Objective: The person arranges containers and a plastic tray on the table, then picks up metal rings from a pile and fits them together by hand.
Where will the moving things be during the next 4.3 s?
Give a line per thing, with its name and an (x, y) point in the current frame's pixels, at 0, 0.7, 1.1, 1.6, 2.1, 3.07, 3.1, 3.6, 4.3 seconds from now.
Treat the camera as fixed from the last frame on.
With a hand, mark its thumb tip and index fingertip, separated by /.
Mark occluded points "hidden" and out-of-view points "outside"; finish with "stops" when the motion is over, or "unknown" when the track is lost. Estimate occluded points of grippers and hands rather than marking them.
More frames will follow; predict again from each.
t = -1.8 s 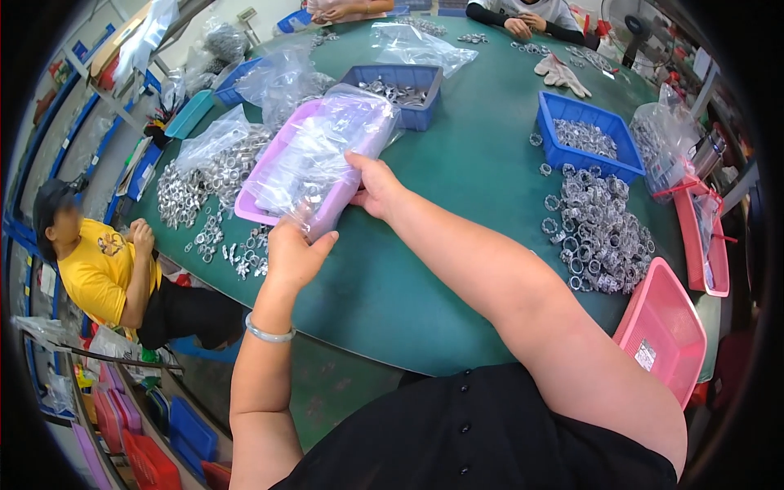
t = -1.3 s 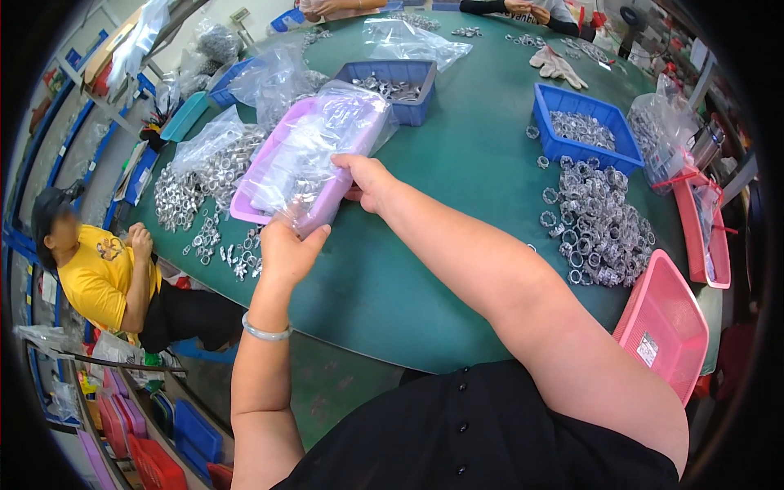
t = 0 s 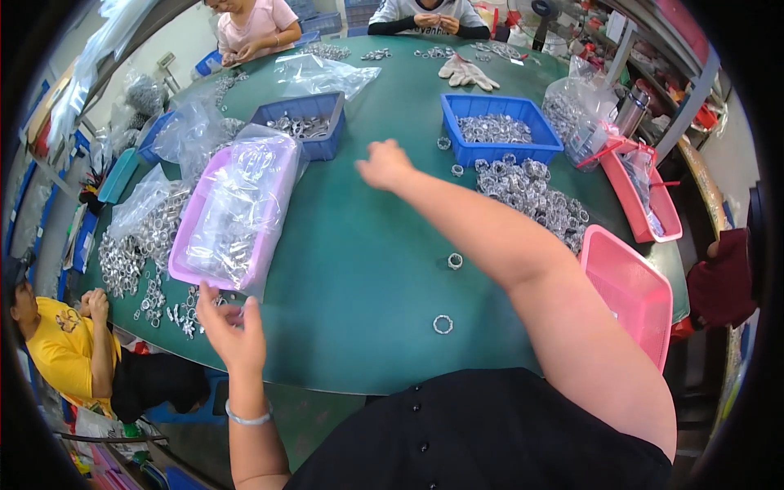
bright blue bin of metal parts: (499, 130) (486, 119) (497, 114) (477, 116) (469, 109) (490, 120) stops
empty pink mesh basket: (630, 292) (630, 292) (630, 292) (630, 292) (630, 292) (610, 302) (611, 301) (532, 200) (366, 223)
silver metal ring: (442, 325) (442, 325) (442, 325) (442, 325) (442, 325) (472, 287) (476, 286) (502, 301) (535, 320)
left hand: (249, 303)/(205, 281) (347, 292)/(341, 273) (351, 294)/(347, 279) (349, 289)/(346, 277) (330, 281)/(329, 275) (455, 292)/(460, 262) (460, 285)/(466, 255) (365, 285)/(369, 268) (328, 317)/(271, 312)
right hand: (356, 168)/(369, 155) (463, 139)/(466, 133) (494, 101)/(504, 95) (427, 124)/(427, 122) (413, 118)/(409, 117) (614, 377)/(623, 359) (616, 373)/(623, 364) (605, 247)/(602, 246) (472, 254)/(463, 209)

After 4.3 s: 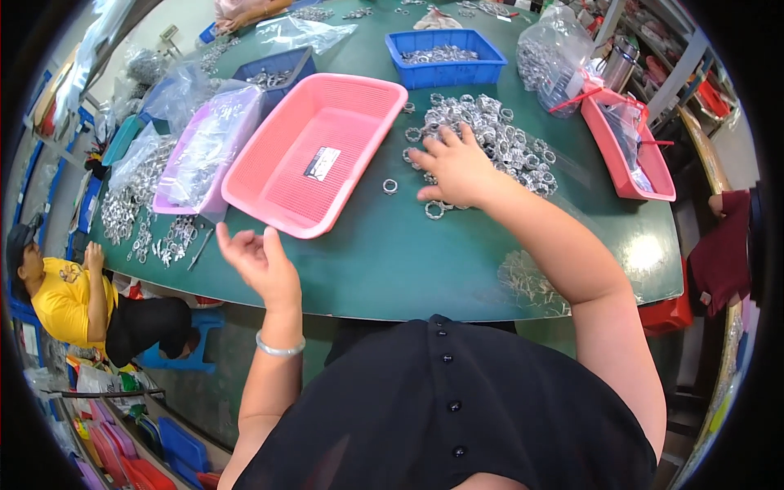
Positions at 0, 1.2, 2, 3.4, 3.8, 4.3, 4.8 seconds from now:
silver metal ring: (390, 186) (413, 205) (468, 184) (466, 191) stops
left hand: (267, 231)/(220, 225) (410, 218)/(406, 189) (462, 198)/(466, 173) (454, 199)/(463, 191) (456, 196)/(465, 185) (462, 209)/(461, 185) (464, 211)/(461, 175)
right hand: (419, 186)/(410, 141) (484, 219)/(480, 206) (475, 194)/(471, 190) (471, 207)/(474, 188) (473, 206)/(478, 188) (472, 208)/(468, 185) (474, 203)/(462, 188)

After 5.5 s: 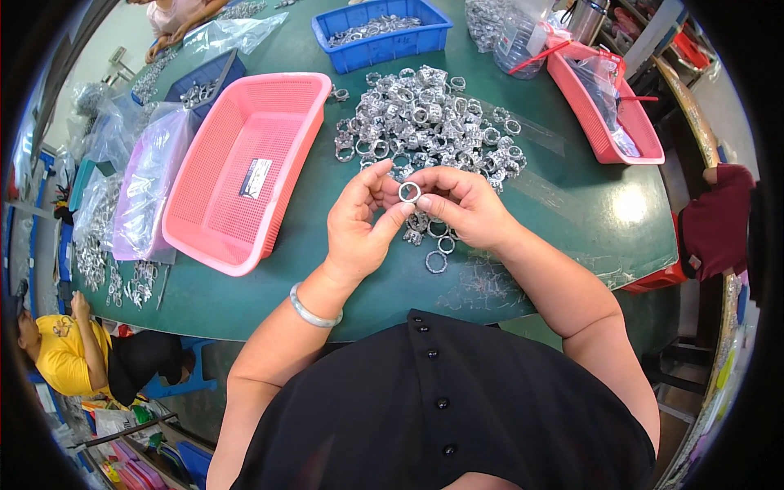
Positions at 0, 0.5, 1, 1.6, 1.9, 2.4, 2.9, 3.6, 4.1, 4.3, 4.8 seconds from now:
silver metal ring: (409, 192) (412, 186) (412, 189) (405, 190) (405, 190) (397, 197) (389, 194) (374, 192) (386, 213) hidden hidden
left hand: (409, 207)/(389, 162) (400, 198)/(405, 180) (401, 200)/(407, 181) (395, 195)/(400, 177) (393, 194)/(400, 179) (392, 192)/(395, 172) (389, 189)/(391, 170) (375, 201)/(384, 170) (389, 199)/(403, 183) (395, 200)/(406, 186) (402, 198)/(410, 180)
right hand: (421, 201)/(406, 184) (415, 204)/(423, 188) (414, 203)/(425, 190) (417, 204)/(421, 188) (419, 204)/(418, 186) (419, 205)/(415, 196) (433, 191)/(428, 182) (428, 219)/(421, 195) (431, 203)/(415, 179) (431, 204)/(416, 176) (425, 212)/(412, 171)

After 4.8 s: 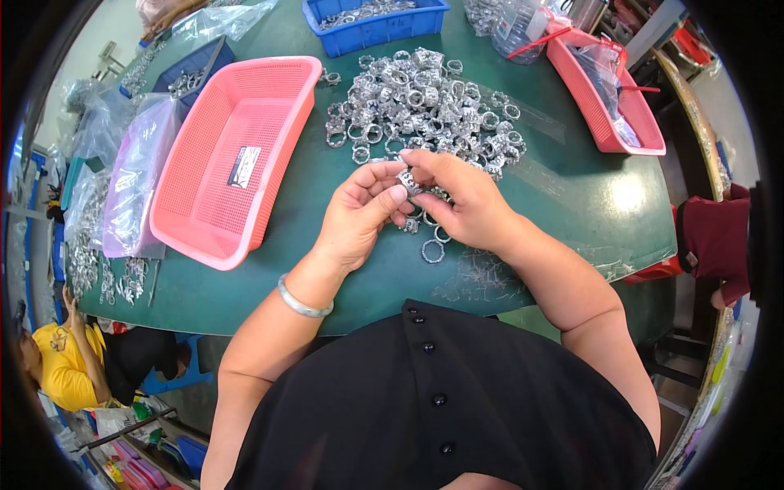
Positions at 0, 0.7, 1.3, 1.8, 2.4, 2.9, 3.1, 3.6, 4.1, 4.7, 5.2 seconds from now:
silver metal ring: (408, 181) (394, 174) (374, 162) (374, 162) (367, 160) (376, 184) (380, 194) (378, 195) (380, 199) hidden hidden
silver metal ring: (412, 208) (412, 208) (412, 208) (409, 208) (409, 204) (410, 192) (407, 189) (408, 190) (411, 188) (401, 175) (386, 168)
left hand: (396, 185)/(404, 166) (377, 175)/(396, 154) (351, 159)/(377, 159) (351, 158)/(374, 162) (349, 156)/(369, 160) (384, 181)/(395, 170) (401, 194)/(402, 183) (406, 197)/(403, 177) (407, 201)/(408, 177) (383, 182)/(394, 164) (371, 177)/(386, 157)
right hand: (421, 199)/(407, 157) (437, 177)/(427, 151) (423, 236)/(419, 209) (426, 229)/(424, 218) (427, 208)/(420, 198) (425, 198)/(421, 179) (423, 201)/(420, 179) (420, 200)/(415, 178) (422, 197)/(418, 180) (428, 189)/(423, 162) (422, 230)/(413, 198)

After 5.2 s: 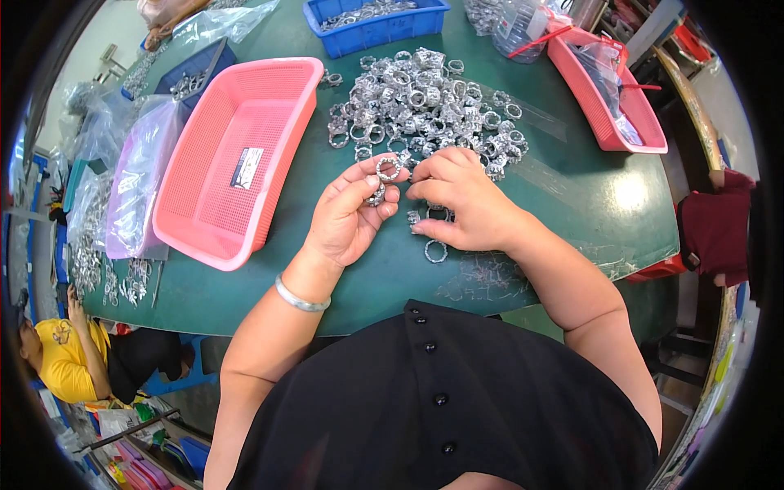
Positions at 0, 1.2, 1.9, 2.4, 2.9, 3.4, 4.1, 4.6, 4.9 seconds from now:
silver metal ring: (414, 220) (419, 192) (419, 185) (416, 185) (416, 186) (415, 188) (378, 180) hidden hidden
silver metal ring: hidden hidden hidden hidden hidden hidden (435, 198) (418, 185) (414, 189)
left hand: (374, 177)/(389, 157) (359, 174)/(380, 161) (405, 196)/(413, 191) (404, 195)/(412, 192) (405, 195)/(409, 193) (399, 189)/(412, 188) (366, 176)/(394, 158) (378, 179)/(393, 175) (403, 196)/(409, 189)
right hand: (425, 229)/(416, 198) (427, 209)/(420, 177) (425, 202)/(425, 173) (424, 202)/(423, 173) (425, 201)/(424, 173) (424, 201)/(416, 179) (449, 193)/(442, 184) (434, 202)/(429, 190) (428, 203)/(420, 169)

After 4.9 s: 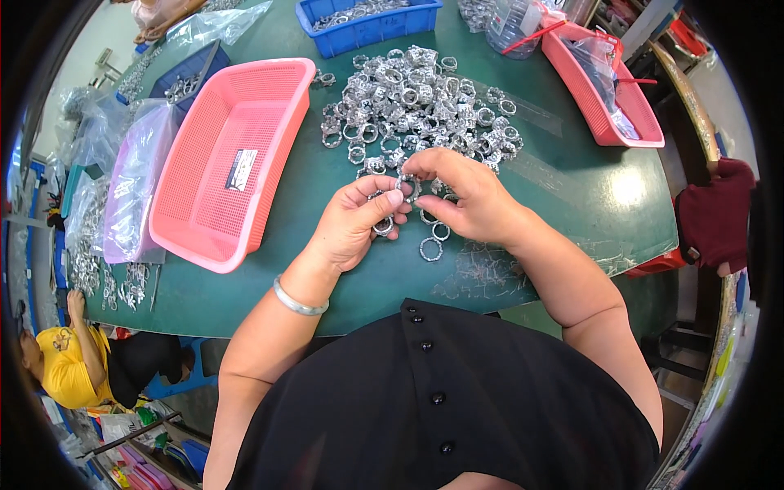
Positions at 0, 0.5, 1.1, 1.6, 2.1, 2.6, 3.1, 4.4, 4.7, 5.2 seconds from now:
silver metal ring: (408, 187) (413, 193) (418, 183) (419, 187) (404, 188) (381, 176) hidden hidden hidden hidden
silver metal ring: (430, 214) (430, 214) (430, 214) (430, 214) (430, 214) (430, 214) (421, 192) (408, 191) (408, 191) (400, 185)
left hand: (397, 195)/(403, 188) (412, 209)/(400, 194) (403, 201)/(387, 181) (397, 189)/(408, 193) (389, 184)/(413, 190) (361, 174)/(389, 154) (377, 180)/(391, 181) (389, 189)/(408, 188) (388, 188)/(407, 190) (386, 180)/(412, 186)
right hand: (423, 201)/(413, 167) (417, 209)/(407, 172) (428, 200)/(414, 146) (422, 204)/(407, 151) (421, 208)/(409, 150) (442, 202)/(436, 191) (434, 190)/(430, 184) (419, 208)/(413, 176) (419, 209)/(411, 175) (418, 212)/(406, 165)

